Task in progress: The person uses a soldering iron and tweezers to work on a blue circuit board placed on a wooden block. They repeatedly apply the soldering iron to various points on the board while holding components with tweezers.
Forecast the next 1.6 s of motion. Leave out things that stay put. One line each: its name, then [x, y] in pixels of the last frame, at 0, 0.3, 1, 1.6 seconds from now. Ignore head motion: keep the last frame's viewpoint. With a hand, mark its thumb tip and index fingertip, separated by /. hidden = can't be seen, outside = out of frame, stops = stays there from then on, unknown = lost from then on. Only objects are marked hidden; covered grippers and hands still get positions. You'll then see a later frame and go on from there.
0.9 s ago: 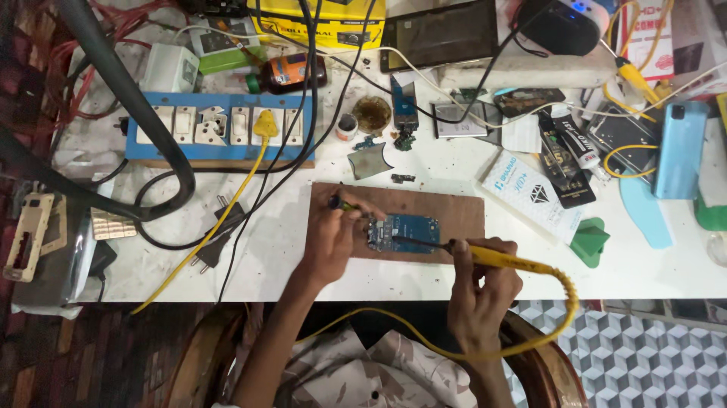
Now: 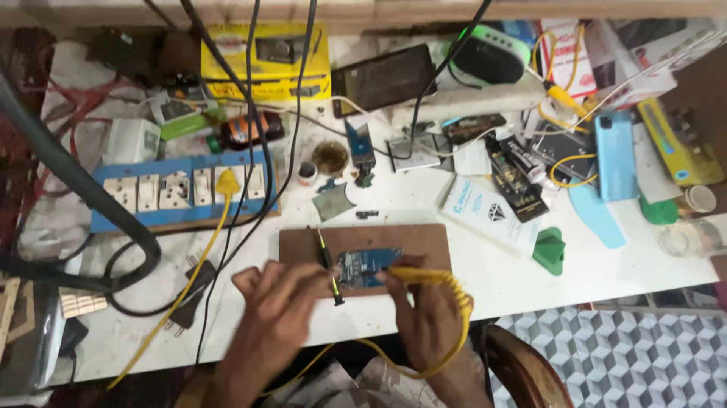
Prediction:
yellow soldering iron: [407, 275] [396, 310] [349, 283] [344, 257]
light blue smartphone: [616, 156] [616, 156] [611, 159] [644, 147]
left hand: [326, 286]/[342, 264] [397, 315]/[405, 289] [350, 297]/[352, 267] [353, 265]/[347, 255]
right hand: [390, 287]/[396, 271] [350, 312]/[351, 286] [587, 171]/[630, 152] [617, 134]/[677, 119]

